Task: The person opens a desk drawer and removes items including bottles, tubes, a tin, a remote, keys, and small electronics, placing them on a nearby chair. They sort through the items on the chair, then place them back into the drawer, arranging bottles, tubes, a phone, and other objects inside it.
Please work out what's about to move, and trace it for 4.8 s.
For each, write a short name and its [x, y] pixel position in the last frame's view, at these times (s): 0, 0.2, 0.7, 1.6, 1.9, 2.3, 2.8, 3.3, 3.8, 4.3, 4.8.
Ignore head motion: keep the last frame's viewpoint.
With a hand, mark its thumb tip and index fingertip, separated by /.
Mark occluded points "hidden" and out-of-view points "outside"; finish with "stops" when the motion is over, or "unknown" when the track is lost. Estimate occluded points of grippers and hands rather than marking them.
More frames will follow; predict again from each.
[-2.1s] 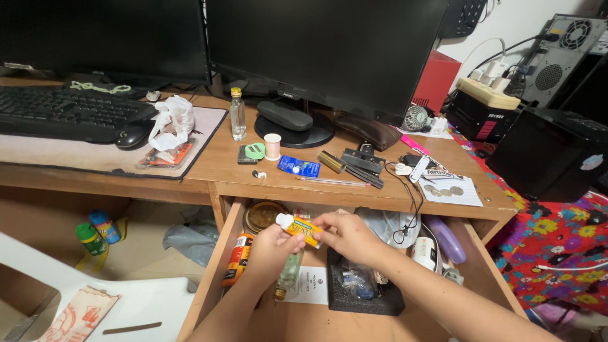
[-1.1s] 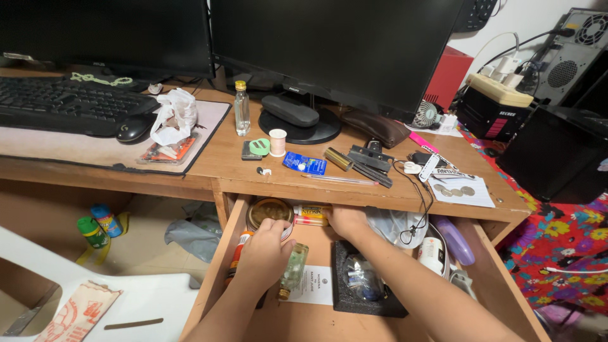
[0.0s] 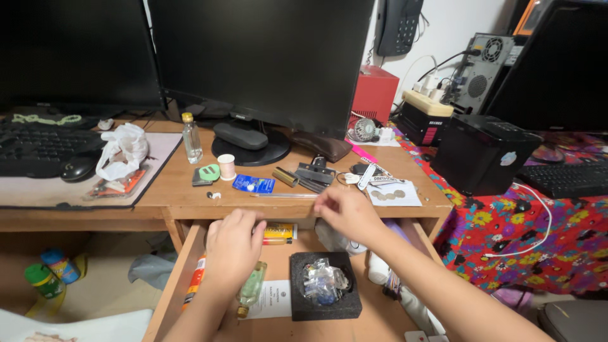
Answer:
black and silver key fob with clasp: [318, 162] [318, 162] [318, 162] [318, 162] [312, 161] [306, 159] [297, 157] [311, 159] [293, 147] [275, 160] [280, 164]
left hand: [262, 224]/[259, 220] [264, 206]/[261, 201] [266, 221]/[261, 213] [275, 225]/[271, 216] stops
right hand: [321, 211]/[321, 209] [308, 200]/[309, 194] [305, 194]/[308, 191] [323, 166]/[331, 169] [304, 163]/[319, 160] [302, 158]/[315, 154] [295, 167]/[297, 149] [323, 152]/[311, 156] [297, 155]/[296, 146] [278, 173]/[275, 158] [316, 176]/[311, 170]

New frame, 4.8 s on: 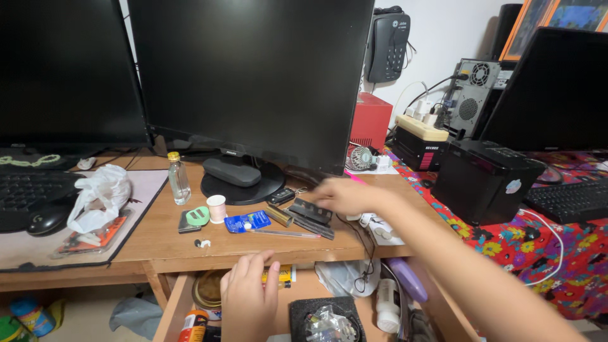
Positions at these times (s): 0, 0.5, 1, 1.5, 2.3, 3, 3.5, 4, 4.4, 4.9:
black car remote with key ring: [359, 202] [358, 202] [362, 201] [373, 174] [363, 317] [306, 325] [305, 327] [310, 318] [335, 332] outside
left hand: [275, 265]/[269, 252] [278, 271]/[273, 257] [282, 273]/[276, 259] [284, 272]/[279, 259] [332, 299]/[340, 292] [306, 286]/[303, 271] [288, 274]/[283, 270] [283, 277]/[280, 270] [307, 331]/[302, 317] outside
right hand: [320, 207]/[313, 200] [361, 209]/[350, 198] [356, 200]/[352, 188] [379, 165]/[367, 152] [358, 308]/[331, 273] [323, 317]/[306, 306] [314, 337]/[296, 313] outside/[297, 309] outside/[333, 322] outside

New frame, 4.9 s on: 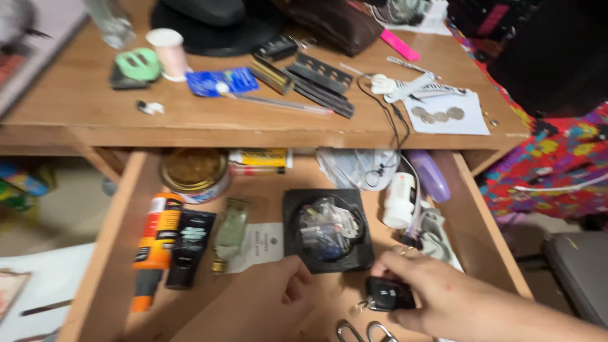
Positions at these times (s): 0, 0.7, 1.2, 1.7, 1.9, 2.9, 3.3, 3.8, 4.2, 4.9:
black car remote with key ring: [389, 294] outside outside outside outside outside hidden hidden hidden hidden
black foam tray holding keys: [327, 229] [327, 229] [327, 229] [327, 229] [327, 229] [327, 229] [327, 229] [327, 229] [327, 229] [304, 218]
left hand: [308, 299]/[301, 291] outside/[415, 334] outside outside/[374, 327] outside/[365, 312] outside/[354, 328] outside/[390, 340] [394, 301]/[383, 295] [249, 199]/[257, 189] [271, 255]/[266, 236]
right hand: [393, 322]/[377, 285] [456, 339]/[434, 334] outside/[434, 340] outside/[408, 330] outside/[394, 335] [413, 331]/[400, 322] [411, 314]/[409, 311] [407, 296]/[405, 285] [421, 187]/[415, 178] [330, 225]/[341, 229]

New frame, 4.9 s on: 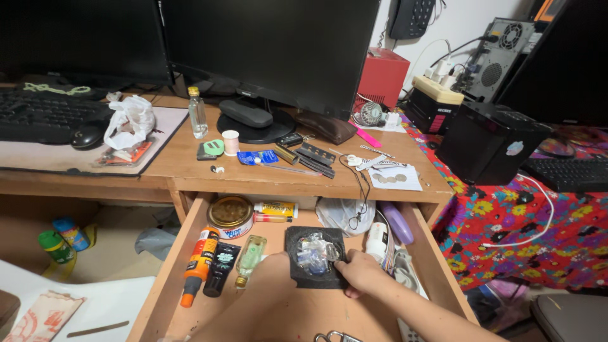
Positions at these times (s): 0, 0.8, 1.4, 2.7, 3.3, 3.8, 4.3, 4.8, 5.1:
black foam tray holding keys: [316, 256] [298, 236] [307, 211] [290, 208] stops
left hand: [290, 286]/[286, 271] [284, 261]/[274, 248] [290, 216]/[284, 203] [204, 217]/[200, 202] [187, 246]/[188, 236] [235, 257]/[233, 251] [237, 268]/[236, 267] [243, 273]/[243, 270] [236, 273]/[237, 272]
right hand: [337, 262]/[346, 268] [322, 250]/[330, 239] [332, 209]/[332, 204] [298, 232]/[297, 225] [245, 268]/[270, 269] [284, 241]/[297, 254] [289, 268]/[297, 268] stops

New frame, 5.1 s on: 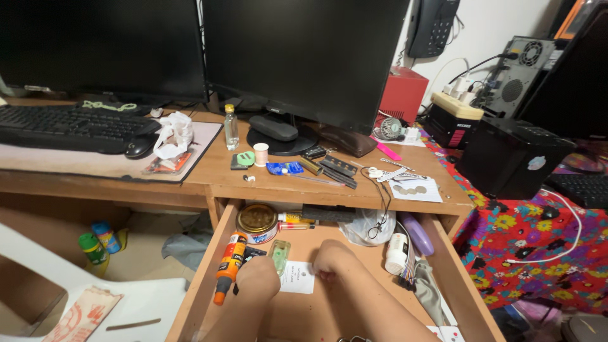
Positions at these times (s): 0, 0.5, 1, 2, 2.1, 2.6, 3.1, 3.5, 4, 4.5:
bundle of black strips: [337, 177] [335, 175] [342, 174] [364, 202] [361, 204] [331, 250] [292, 305] [273, 323] [269, 321] [261, 318]
left hand: [268, 277]/[267, 276] [310, 192]/[307, 192] [303, 196]/[307, 194] [350, 211]/[356, 213] [356, 215]/[361, 218] [331, 264]/[334, 272] [238, 328]/[242, 322] outside outside [257, 319]/[253, 321]
right hand: [313, 273]/[321, 274] [344, 186]/[349, 178] [357, 170]/[357, 181] [395, 217]/[380, 216] [391, 224]/[380, 219] [343, 281]/[332, 266] [318, 339]/[295, 318] outside/[277, 338] outside outside/[272, 331]

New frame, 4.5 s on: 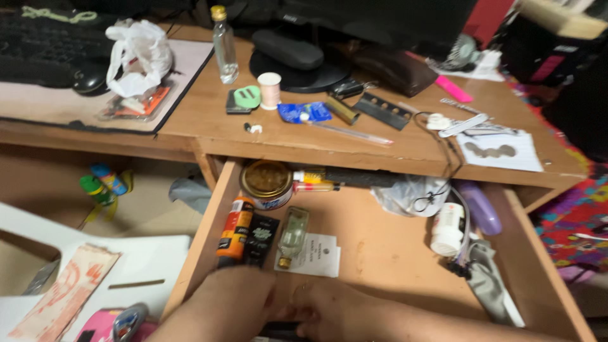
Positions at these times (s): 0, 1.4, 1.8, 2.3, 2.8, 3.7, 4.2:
black plate with holes: [384, 110] [357, 225] [288, 309] [284, 324] [275, 327] hidden hidden
black cord necklace with white pendant: [448, 152] [448, 152] [448, 152] [448, 152] [448, 152] [448, 152] [422, 154]
white lined paper: [500, 150] [500, 150] [500, 150] [500, 150] [500, 150] [500, 150] [481, 149]
left hand: [268, 303]/[263, 303] [244, 196]/[246, 187] [241, 325]/[248, 320] outside/[256, 341] [251, 324]/[253, 317] [397, 214]/[387, 205] [426, 190]/[417, 195]
right hand: [307, 332]/[287, 314] [390, 217]/[376, 205] [308, 298]/[300, 290] [287, 309]/[284, 302] [285, 315]/[281, 303] [443, 197]/[436, 185] [505, 173]/[506, 157]

